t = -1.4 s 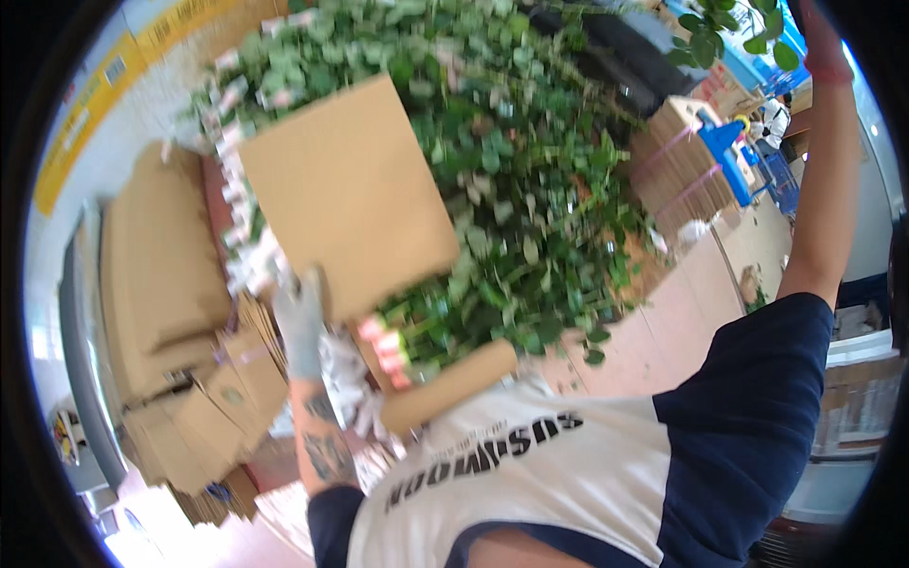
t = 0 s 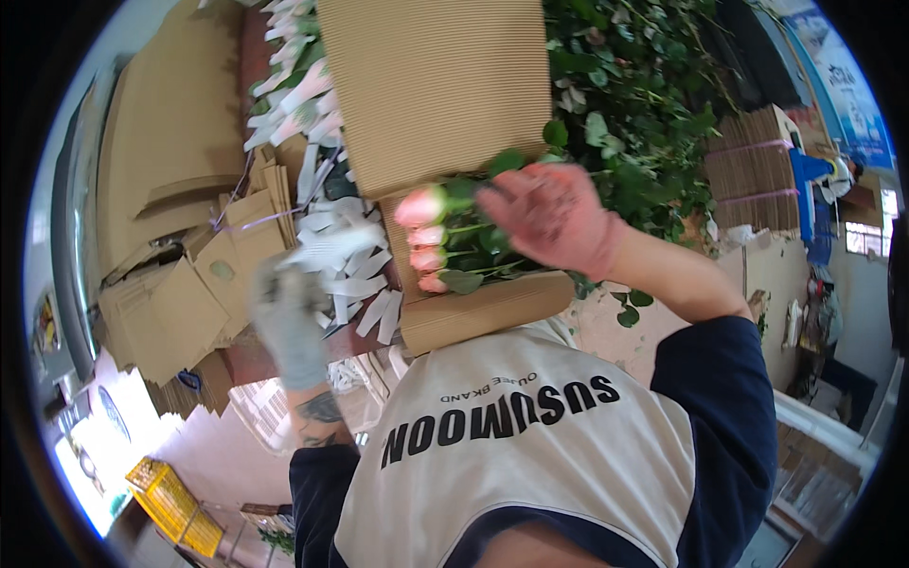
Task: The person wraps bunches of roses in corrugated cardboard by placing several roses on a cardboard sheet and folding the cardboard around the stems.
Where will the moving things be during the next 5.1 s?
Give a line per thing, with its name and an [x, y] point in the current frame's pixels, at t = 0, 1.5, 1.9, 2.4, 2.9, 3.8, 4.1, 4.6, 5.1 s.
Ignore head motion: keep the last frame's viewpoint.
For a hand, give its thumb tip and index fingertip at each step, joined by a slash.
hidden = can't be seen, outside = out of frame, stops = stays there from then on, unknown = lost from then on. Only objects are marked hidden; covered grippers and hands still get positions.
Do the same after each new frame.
bunch of bare pink roses: [490, 239] [478, 231] [476, 224] [473, 224] [474, 219] [480, 226] [481, 222] [479, 227] [469, 234]
left hand: [298, 273]/[298, 262] [404, 255]/[403, 241] [425, 305]/[427, 293] [414, 284]/[421, 262] [420, 294]/[430, 269] [437, 279]/[434, 257] [435, 281]/[433, 257] [431, 258]/[426, 241] [378, 262]/[394, 243]
right hand: [543, 186]/[512, 162] [464, 256]/[457, 245] [464, 258]/[462, 252] [459, 261]/[449, 253] [453, 241]/[451, 231] [448, 225]/[425, 211] [455, 229]/[434, 214] [456, 228]/[433, 210] [471, 249]/[456, 229]

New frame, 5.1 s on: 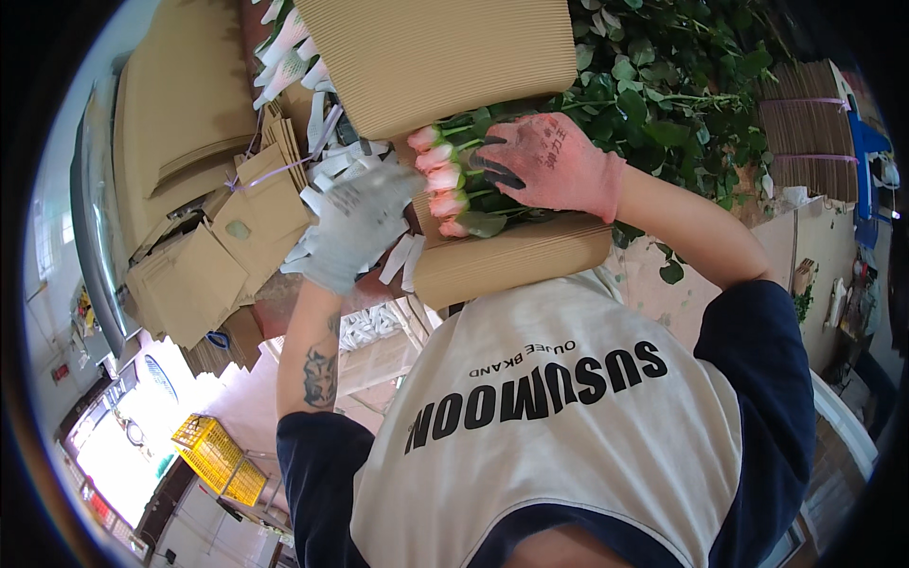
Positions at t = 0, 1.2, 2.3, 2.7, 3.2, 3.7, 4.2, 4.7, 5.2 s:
large corrugated cardboard sheet: [443, 64] [514, 242] [507, 196] [507, 199] [505, 218] [507, 251] [509, 196] [489, 188] [498, 184]
small flat cardboard piece: hidden hidden [203, 281] [198, 277] [419, 215] [481, 184] [467, 172] stops
left hand: [397, 198]/[417, 178] [440, 261]/[439, 222] [237, 267]/[199, 267] [227, 282]/[186, 275] [372, 273]/[410, 199] [448, 260]/[473, 242] [496, 276]/[482, 239] [472, 266]/[468, 233] [482, 261]/[472, 231]
right hand: [502, 187]/[486, 164] [646, 221]/[562, 186] [501, 214]/[463, 194] [494, 217]/[461, 194] [475, 217]/[426, 164] [503, 157]/[494, 163] [500, 154]/[510, 152] [490, 166]/[503, 161] [497, 169]/[506, 158]

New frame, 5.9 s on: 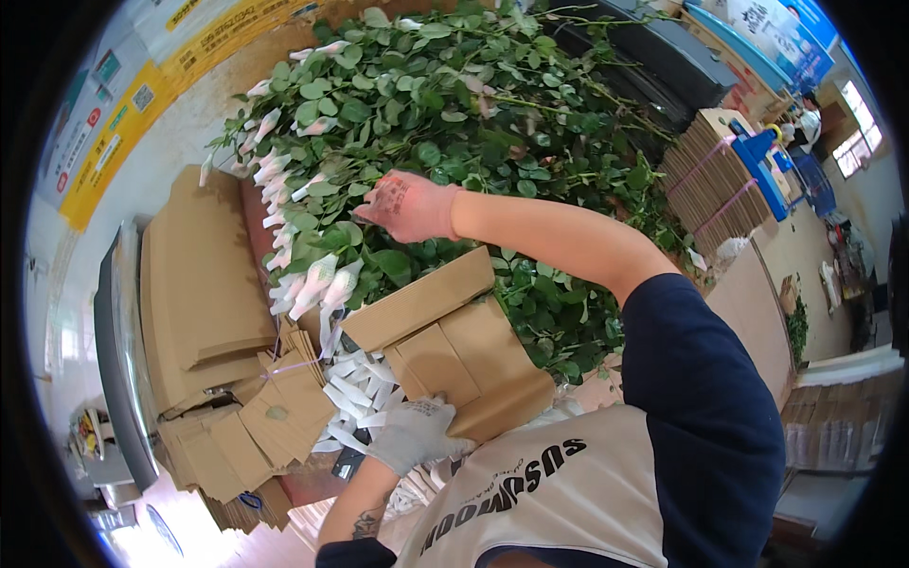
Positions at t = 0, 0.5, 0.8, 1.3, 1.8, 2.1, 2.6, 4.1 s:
bunch of roses in white net sleeves: [405, 213] [377, 153] [388, 150] [390, 109] [403, 130] [379, 174] [379, 133] [378, 137]
left hand: [469, 442]/[445, 418] [354, 290]/[335, 267] [352, 266]/[345, 249] [311, 189]/[304, 168] [335, 225]/[318, 218] [316, 190]/[331, 180] [337, 242]/[331, 242] [306, 222]/[306, 209]
right hand: [395, 220]/[379, 214] [389, 149]/[377, 121] [395, 156]/[379, 125] [400, 126]/[391, 79] [412, 140]/[397, 108] [390, 172]/[371, 147] [392, 142]/[377, 116] [397, 143]/[381, 124]

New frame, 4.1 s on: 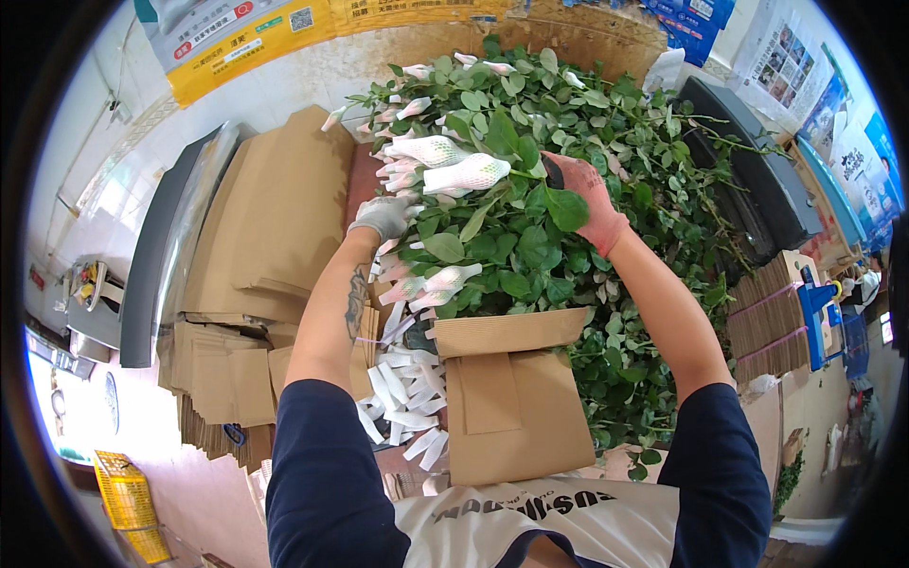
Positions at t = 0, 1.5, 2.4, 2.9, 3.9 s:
bunch of roses in white net sleeves: [525, 173] [565, 161] [483, 187] [493, 158] [816, 132]
left hand: [411, 215]/[413, 203] [437, 220]/[423, 213] [416, 182]/[428, 175] [434, 232]/[435, 207] [501, 244]/[496, 203]
right hand: [540, 186]/[532, 163] [569, 171]/[566, 139] [479, 207]/[475, 186] [503, 172]/[506, 139] [821, 126]/[819, 107]

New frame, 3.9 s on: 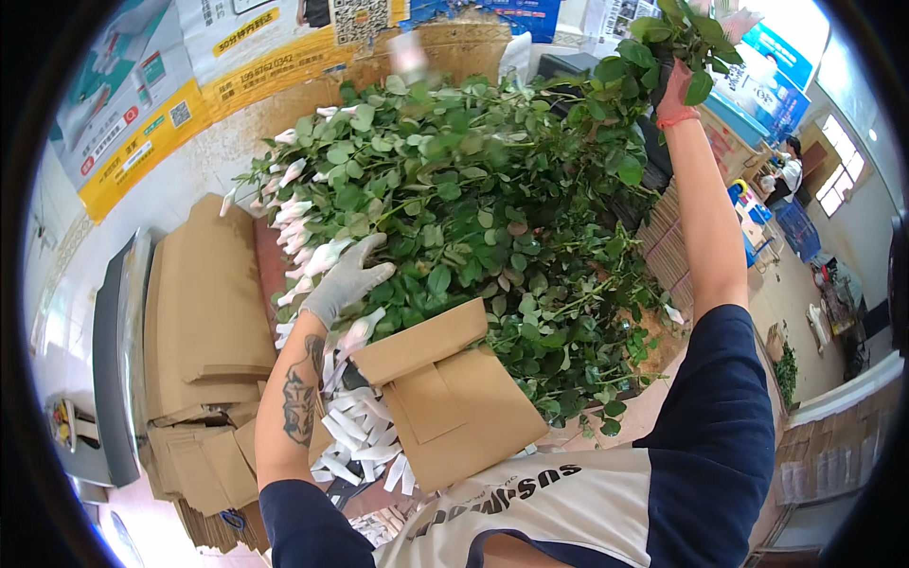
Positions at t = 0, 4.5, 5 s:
single leafy rose stem: hidden [544, 100] [436, 149]
left hand: [392, 268]/[381, 234] [522, 52]/[528, 56] [375, 133]/[375, 147]

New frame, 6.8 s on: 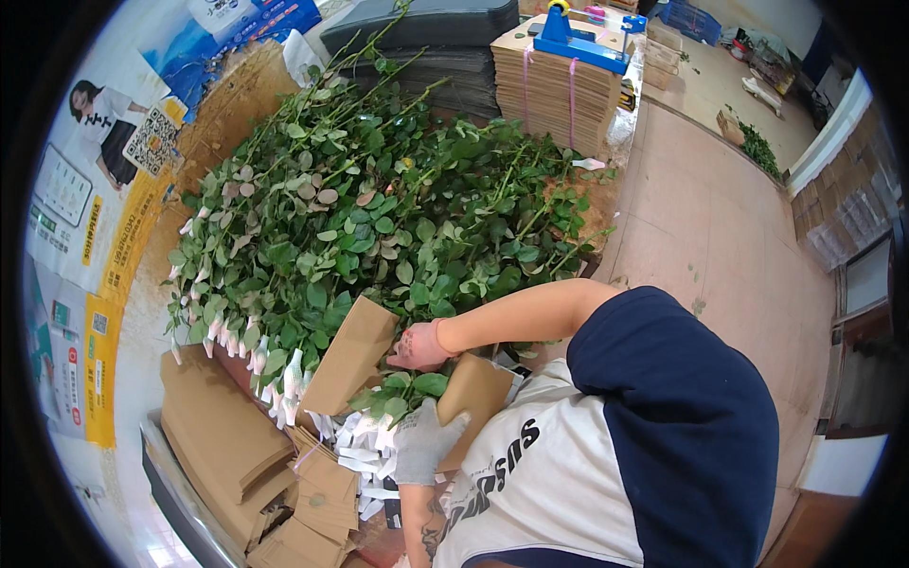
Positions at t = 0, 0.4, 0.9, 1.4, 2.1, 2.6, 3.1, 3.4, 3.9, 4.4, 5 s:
large corrugated cardboard sheet: [469, 400] [468, 400] [468, 399] [454, 404] [454, 401] [435, 420] [436, 410] stops
bunch of roses in white net sleeves: [423, 362] [420, 370] [420, 367] [424, 370] [429, 358] [419, 363] [412, 370] [423, 360] [410, 358] [408, 342] [422, 355]
left hand: [466, 418]/[431, 411] [466, 419]/[432, 415] [469, 416]/[435, 412] [464, 431]/[435, 413] [466, 431]/[436, 415] [418, 453]/[412, 432] [389, 416]/[374, 404] [379, 423]/[369, 407] [396, 418]/[373, 381] [397, 406]/[383, 388] [420, 423]/[380, 403]
right hand: [424, 364]/[404, 358] [411, 371]/[395, 365] [403, 370]/[391, 362] [427, 355]/[396, 349] [441, 334]/[409, 324] [444, 397]/[414, 396] [429, 365]/[396, 356] [431, 366]/[395, 359] [411, 342]/[385, 342] [406, 327]/[375, 320] [450, 415]/[412, 403]

